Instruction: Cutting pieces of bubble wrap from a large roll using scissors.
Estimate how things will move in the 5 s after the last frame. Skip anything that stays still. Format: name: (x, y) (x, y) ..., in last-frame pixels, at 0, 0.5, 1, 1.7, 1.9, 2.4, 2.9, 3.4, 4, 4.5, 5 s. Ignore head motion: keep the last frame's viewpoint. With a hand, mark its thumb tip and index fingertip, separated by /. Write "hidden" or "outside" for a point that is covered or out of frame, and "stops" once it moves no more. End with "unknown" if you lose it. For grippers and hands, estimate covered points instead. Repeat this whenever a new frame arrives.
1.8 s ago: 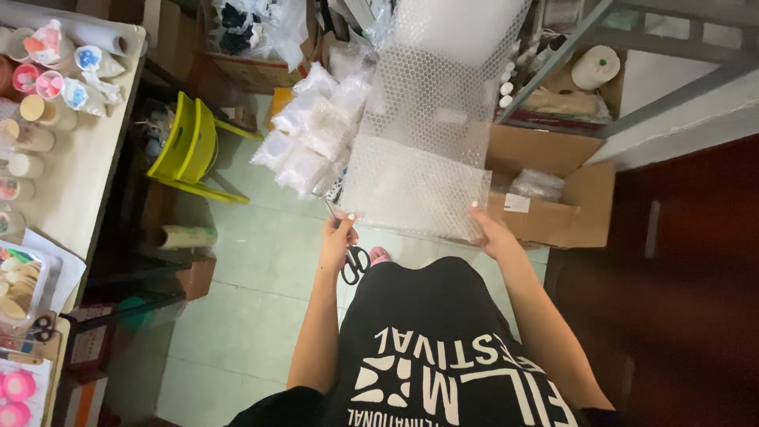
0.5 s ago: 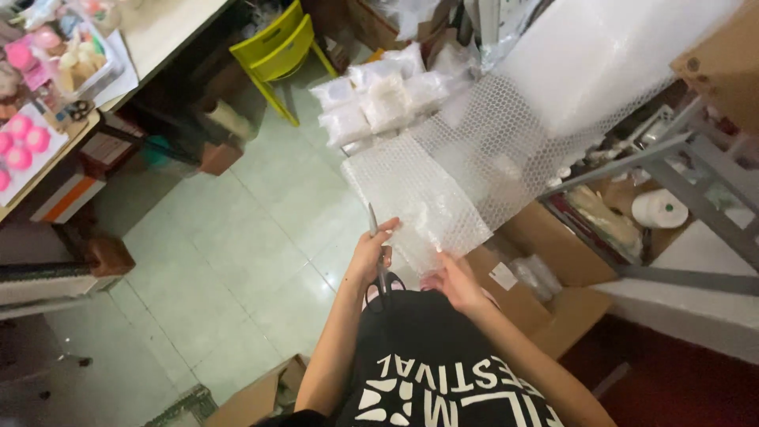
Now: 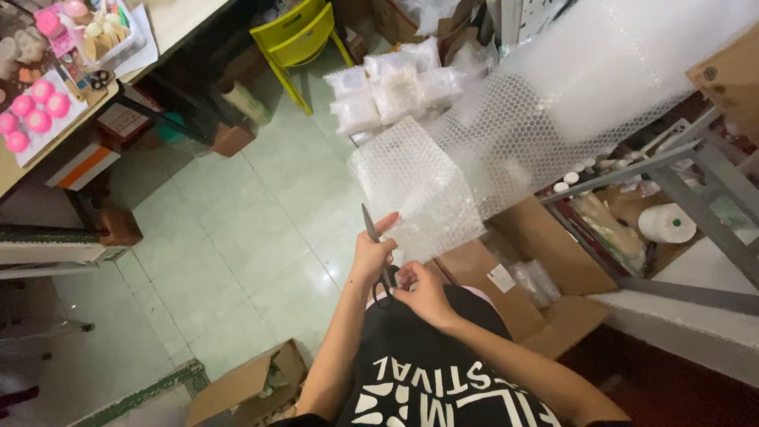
black-handled scissors: (382, 259) (384, 259) (481, 257) (496, 229) (496, 233) (511, 277) (517, 273) (512, 268) (507, 266) (492, 255) (492, 259)
left hand: (394, 245)/(396, 216) (376, 221)/(390, 210) (394, 226)/(392, 208) (392, 232)/(373, 181) (394, 224)/(366, 176) (383, 231)/(352, 179) (371, 231)/(338, 180) (372, 232)/(339, 181) (370, 229)/(340, 180) (367, 232)/(341, 183) (369, 233)/(343, 187)
right hand: (393, 293)/(399, 279) (397, 296)/(405, 262) (487, 251)/(477, 243) (467, 227)/(479, 225) (469, 233)/(490, 224) (512, 282)/(501, 275) (520, 275)/(503, 277) (511, 277)/(496, 267) (506, 278)/(492, 267) (493, 256)/(477, 262) (489, 266)/(478, 269)

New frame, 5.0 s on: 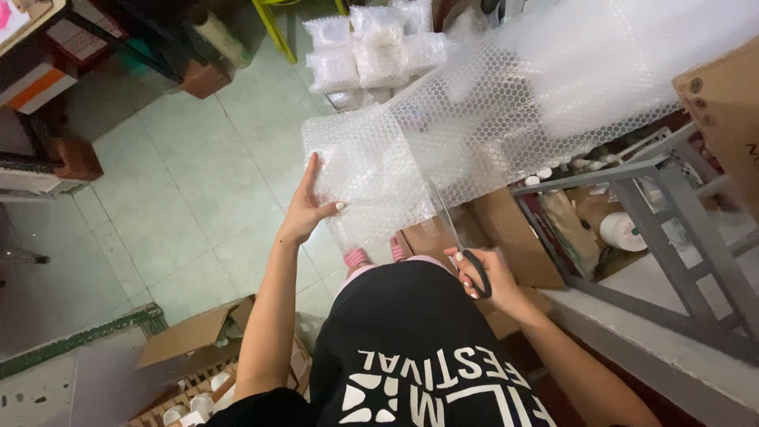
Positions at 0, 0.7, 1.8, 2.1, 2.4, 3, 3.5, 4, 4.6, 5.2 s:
black-handled scissors: (461, 249) (454, 256) (451, 252) (445, 240) (441, 226) (425, 198) (419, 164) (392, 144) (360, 119) (419, 144)
large bubble wrap roll: (587, 77) (593, 70) (578, 72) (573, 64) (568, 67) (560, 57) (589, 76) stops
piece of bubble wrap: hidden hidden hidden hidden hidden hidden (381, 205) (339, 193) outside outside
left hand: (339, 208)/(315, 154) (433, 201)/(458, 209) (425, 205)/(409, 180) (426, 210)/(403, 181) (423, 213)/(399, 183) (418, 223)/(399, 190) (409, 257)/(397, 212) (291, 209)/(291, 212) outside outside
right hand: (457, 256)/(446, 256) (443, 262)/(450, 275) (444, 258)/(435, 267) (440, 245)/(433, 259) (436, 226)/(432, 245) (423, 187)/(421, 217) (411, 152)/(415, 185) (388, 139)/(391, 165) (345, 102)/(352, 126) unknown

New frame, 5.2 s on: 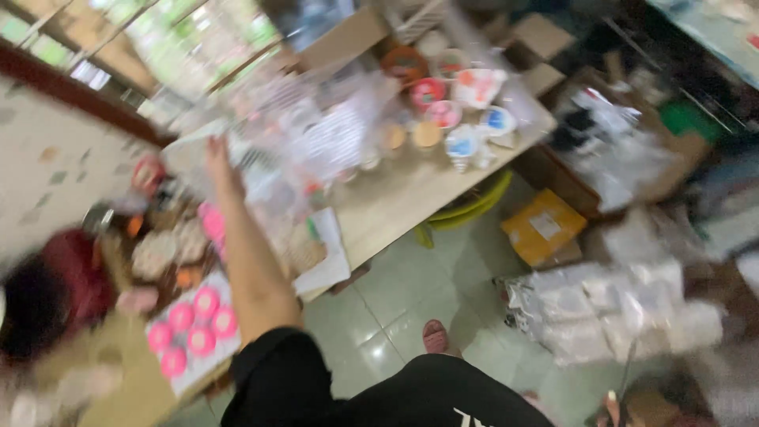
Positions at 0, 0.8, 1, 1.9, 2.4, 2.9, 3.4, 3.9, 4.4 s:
black-handled scissors: (644, 409) outside outside outside outside outside outside outside outside
large bubble wrap roll: (735, 238) (735, 238) (735, 238) outside outside (694, 254) (752, 213) outside outside
left hand: (216, 137)/(218, 131) (474, 211)/(474, 220) (632, 255)/(629, 254) outside/(755, 215) outside outside outside outside outside

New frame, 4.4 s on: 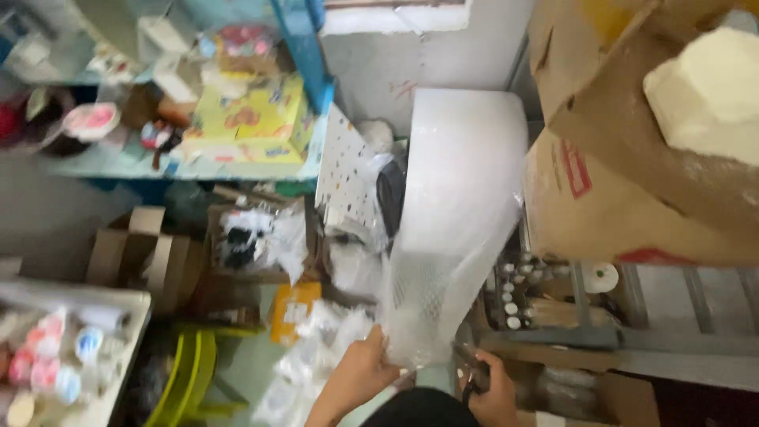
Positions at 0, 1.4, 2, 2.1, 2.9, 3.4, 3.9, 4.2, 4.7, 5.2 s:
black-handled scissors: (472, 368) outside outside outside outside outside outside outside (525, 387) (491, 400)
large bubble wrap roll: (460, 178) (501, 397) outside (501, 415) (491, 350) (490, 353) (489, 359) (491, 354) (486, 316) (465, 275)
left hand: (398, 366)/(387, 336) outside outside outside outside outside outside outside outside outside
right hand: (462, 375)/(478, 352) outside outside outside outside outside outside outside (501, 398)/(517, 388) (473, 411)/(469, 404)

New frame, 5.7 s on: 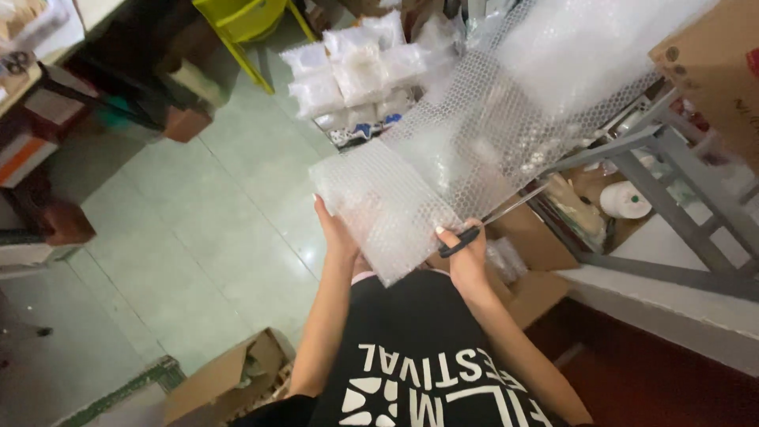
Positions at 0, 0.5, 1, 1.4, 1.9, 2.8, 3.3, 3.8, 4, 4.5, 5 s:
black-handled scissors: (477, 228) (478, 226) (514, 254) (504, 251) (498, 246) (484, 265) (481, 272) (485, 282) (476, 274) (455, 244) (430, 213)
large bubble wrap roll: (557, 65) (566, 76) (554, 81) (558, 80) (555, 77) (575, 76) (570, 80) (563, 82) (564, 79) (571, 78) (555, 74)
left hand: (315, 195)/(348, 180) (373, 242)/(355, 192) (349, 244)/(332, 184) (350, 244)/(330, 182) (348, 246)/(329, 187) (448, 217)/(451, 219) (446, 223)/(443, 223) (444, 229)/(439, 226) (446, 232)/(442, 229) (441, 237)/(437, 234) (433, 239)/(424, 224)
right hand: (443, 231)/(463, 222) (444, 230)/(466, 223) (513, 268)/(506, 253) (516, 257)/(490, 256) (505, 254)/(483, 250) (486, 278)/(474, 266) (486, 278)/(467, 273) (488, 295)/(476, 280) (480, 286)/(468, 276) (461, 253)/(451, 255) (434, 215)/(431, 227)

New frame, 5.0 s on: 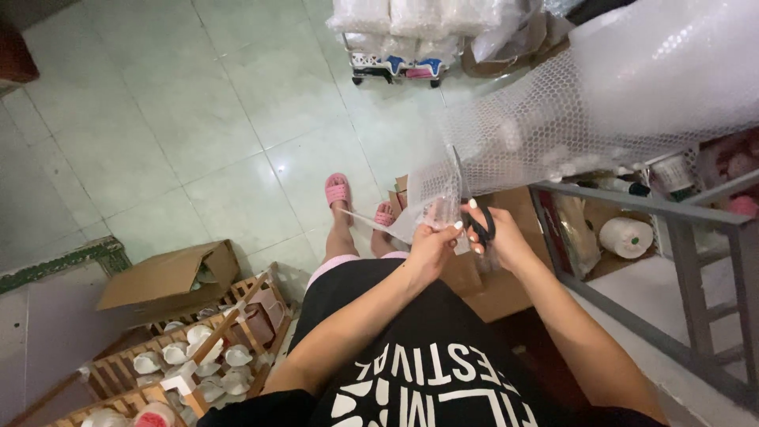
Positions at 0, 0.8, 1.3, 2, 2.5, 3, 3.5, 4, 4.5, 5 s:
black-handled scissors: (466, 199) (381, 42) outside outside outside outside outside outside (688, 169) (578, 206)
large bubble wrap roll: (646, 83) (574, 7) (574, 7) (574, 7) (574, 7) (574, 7) (574, 7) (574, 7) (574, 7) outside
piece of bubble wrap: hidden (302, 100) outside outside outside outside outside outside hidden hidden
left hand: (458, 227)/(452, 207) (300, 120)/(297, 89) outside outside outside outside outside (214, 31)/(215, 34) (339, 41)/(343, 40) (599, 60)/(590, 60)
right hand: (473, 206)/(459, 213) (361, 55)/(368, 28) outside outside outside outside outside outside (662, 156)/(689, 149) (572, 206)/(577, 205)

